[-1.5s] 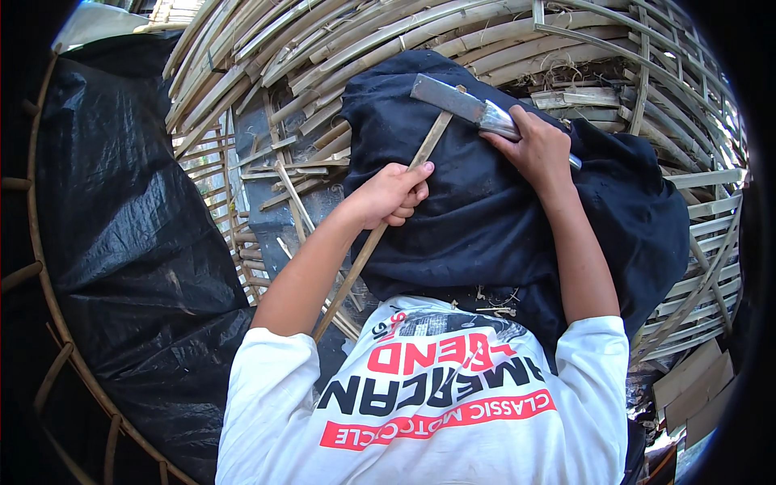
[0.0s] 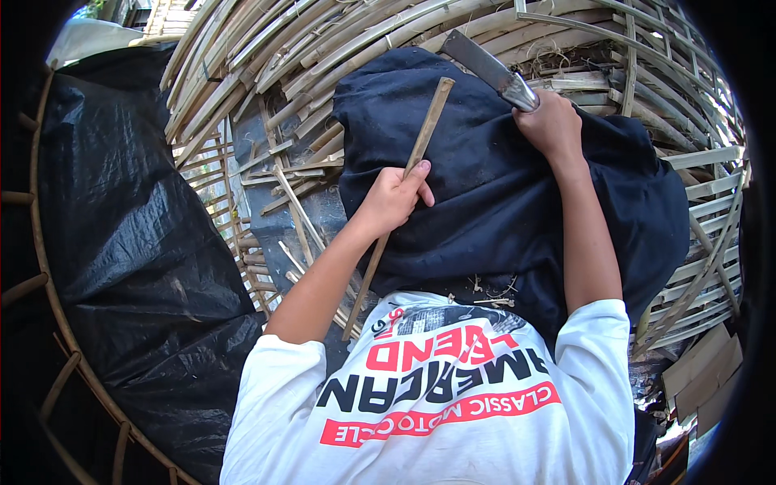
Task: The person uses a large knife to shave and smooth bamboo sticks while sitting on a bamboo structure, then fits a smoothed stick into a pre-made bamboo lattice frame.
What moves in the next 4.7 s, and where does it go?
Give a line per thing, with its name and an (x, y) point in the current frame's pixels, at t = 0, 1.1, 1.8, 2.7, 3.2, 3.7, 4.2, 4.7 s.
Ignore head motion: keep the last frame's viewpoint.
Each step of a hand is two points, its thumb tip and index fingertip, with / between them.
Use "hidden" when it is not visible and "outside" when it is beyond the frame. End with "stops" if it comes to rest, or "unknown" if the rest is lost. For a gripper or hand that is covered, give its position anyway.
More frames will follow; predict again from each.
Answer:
large knife with metal handle: (513, 87) (457, 145) (477, 140) (475, 149) (472, 161) (498, 141) (533, 205) (486, 178)
thin bamboo stick: (394, 209) (367, 230) (381, 220) (381, 220) (383, 219) (387, 218) (359, 211) (360, 203)
left hand: (426, 162)/(424, 202) (385, 201)/(382, 222) (402, 196)/(396, 210) (401, 199)/(395, 210) (403, 198)/(395, 211) (408, 197)/(397, 208) (386, 202)/(369, 213) (391, 200)/(375, 206)
right hand: (519, 106)/(526, 105) (454, 168)/(478, 143) (478, 166)/(491, 158) (479, 170)/(494, 162) (482, 173)/(488, 162) (488, 167)/(487, 151) (524, 206)/(516, 209) (476, 185)/(500, 197)

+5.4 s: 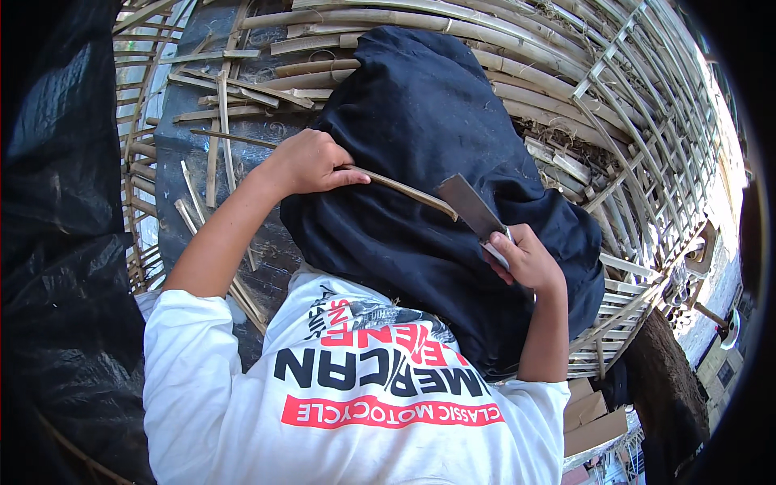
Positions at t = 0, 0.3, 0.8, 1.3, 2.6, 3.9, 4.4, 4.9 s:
large knife with metal handle: (493, 235) (493, 226) (500, 233) (494, 223) (448, 187) (467, 162) (486, 154) (472, 159)
thin bamboo stick: (327, 161) (332, 162) (330, 161) (330, 160) (336, 194) (345, 187) (353, 181) (352, 180)
left hand: (366, 180)/(331, 172) (367, 179)/(334, 172) (364, 177)/(334, 170) (363, 175)/(338, 171) (382, 175)/(353, 192) (388, 169)/(362, 188) stops
right hand: (486, 234)/(494, 260) (487, 222)/(491, 253) (491, 228)/(498, 258) (488, 220)/(491, 255) (438, 204)/(467, 179) (449, 187)/(478, 160) (463, 167)/(495, 175) (457, 180)/(475, 188)

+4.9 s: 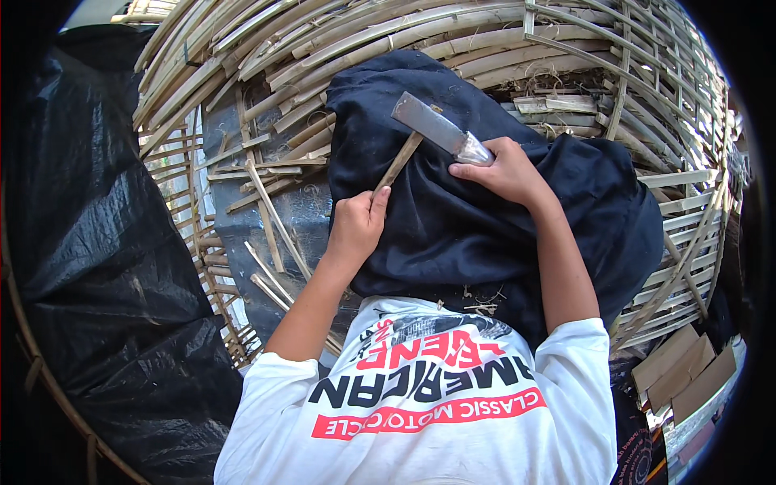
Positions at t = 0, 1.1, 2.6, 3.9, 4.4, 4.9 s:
large knife with metal handle: (463, 145) (455, 154) (472, 126) (447, 135) (446, 142) (452, 139)
right hand: (456, 171)/(482, 170) (450, 174)/(478, 170) (455, 144)/(487, 140) (435, 153)/(465, 146) (438, 161)/(464, 157) (441, 155)/(466, 154)

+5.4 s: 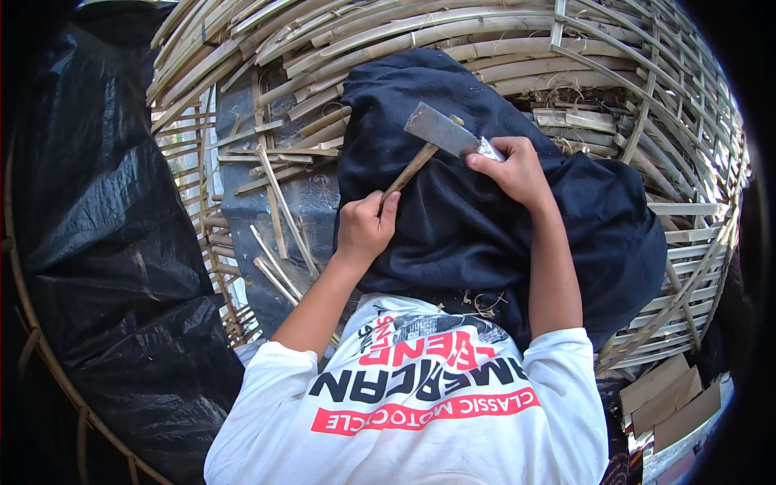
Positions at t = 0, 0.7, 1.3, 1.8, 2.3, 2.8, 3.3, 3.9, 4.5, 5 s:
large knife with metal handle: (480, 149) (517, 124) (536, 160) (508, 172) (513, 172) (586, 187) (614, 193) (623, 198) (613, 194) (584, 188)
thin bamboo stick: (370, 213) (369, 217) (362, 218) (366, 208) (370, 209) (389, 206) (406, 173) (423, 162) (418, 143) (398, 119)
left hand: (396, 192)/(384, 210) (395, 195)/(383, 211) (398, 197)/(384, 209) (403, 195)/(385, 206) (405, 200)/(384, 209) (436, 206)/(412, 201) (435, 184)/(418, 171) (429, 168)/(427, 158) (411, 146)/(415, 132) (393, 126)/(407, 110)
right hand: (466, 162)/(487, 165) (496, 144)/(516, 124) (533, 167)/(522, 157) (524, 171)/(496, 195) (497, 196)/(495, 195) (547, 202)/(558, 182) (568, 200)/(588, 181) (585, 205)/(603, 179) (567, 223)/(587, 184) (541, 228)/(556, 187)

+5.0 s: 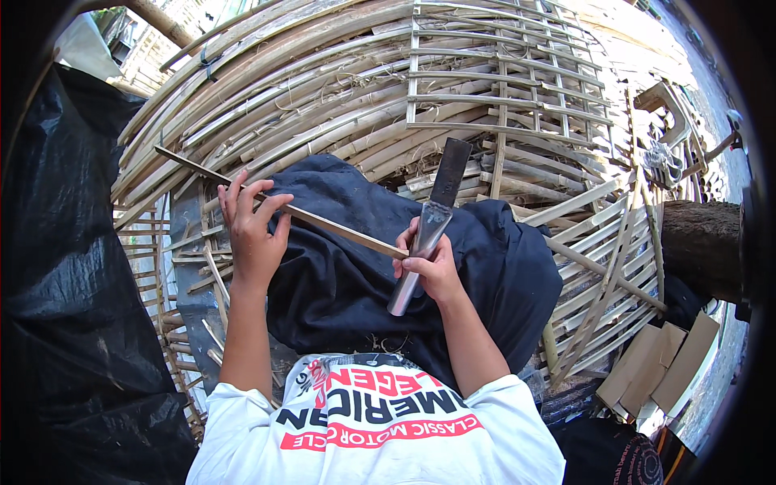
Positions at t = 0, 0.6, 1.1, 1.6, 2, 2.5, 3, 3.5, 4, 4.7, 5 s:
large knife with metal handle: (433, 221) (430, 221) (451, 216) (464, 215) (478, 218) (478, 217) (450, 214) (403, 243) (424, 229) (449, 209) (447, 211)
thin bamboo stick: (281, 206) (279, 179) (278, 180) (274, 211) (282, 217) (306, 285) (318, 297) (328, 296) (342, 290) stops
left hand: (282, 213)/(286, 200) (295, 195)/(245, 165) (295, 215)/(292, 173) (275, 210)/(276, 216) (304, 217)/(310, 204) (304, 357)/(336, 315) (303, 319)/(291, 325) (308, 316)/(302, 327) (313, 316)/(304, 325) (319, 315)/(308, 324) (319, 313)/(309, 322)
right hand: (404, 262)/(411, 229) (404, 259)/(409, 229) (415, 239)/(428, 217) (423, 233)/(441, 213) (440, 221)/(461, 210) (442, 219)/(459, 209) (424, 221)/(434, 214) (399, 260)/(420, 240) (417, 250)/(455, 241) (437, 236)/(472, 228) (438, 236)/(474, 227)

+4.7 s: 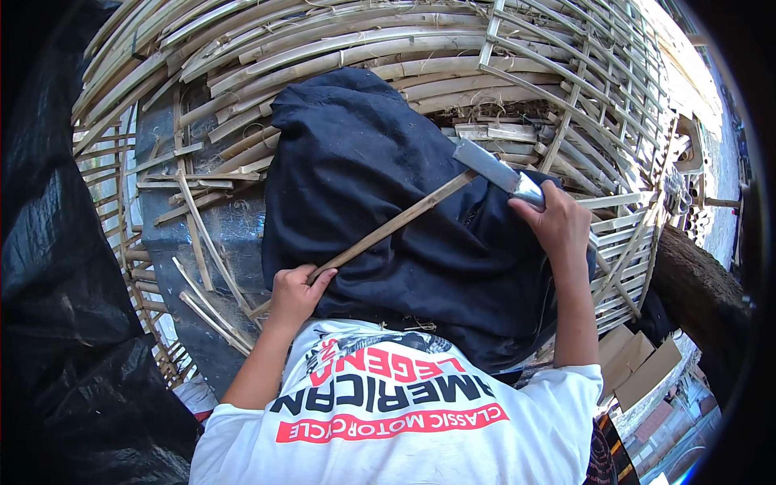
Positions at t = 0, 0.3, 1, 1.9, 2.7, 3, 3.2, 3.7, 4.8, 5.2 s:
large knife with metal handle: (519, 186) (514, 186) (495, 212) (528, 215) (487, 189) (591, 165) (576, 206) (501, 204) (491, 214) (559, 200)
thin bamboo stick: (361, 246) (366, 240) (375, 234) (374, 211) (369, 221) (360, 214) (370, 206) (374, 242) (371, 236) (374, 233)
left hand: (333, 273)/(315, 280) (335, 271)/(318, 279) (332, 270)/(317, 275) (327, 266)/(305, 280) (327, 263)/(315, 268) (319, 263)/(304, 274) (321, 261)/(305, 273) (317, 274)/(298, 289) stops
right hand: (500, 211)/(537, 214) (499, 211)/(537, 212) (501, 218)/(539, 215) (519, 218)/(525, 229) (471, 208)/(513, 205) (574, 168)/(589, 186) (557, 207)/(572, 217) (480, 221)/(516, 223) (492, 219)/(528, 218) (545, 208)/(553, 220)

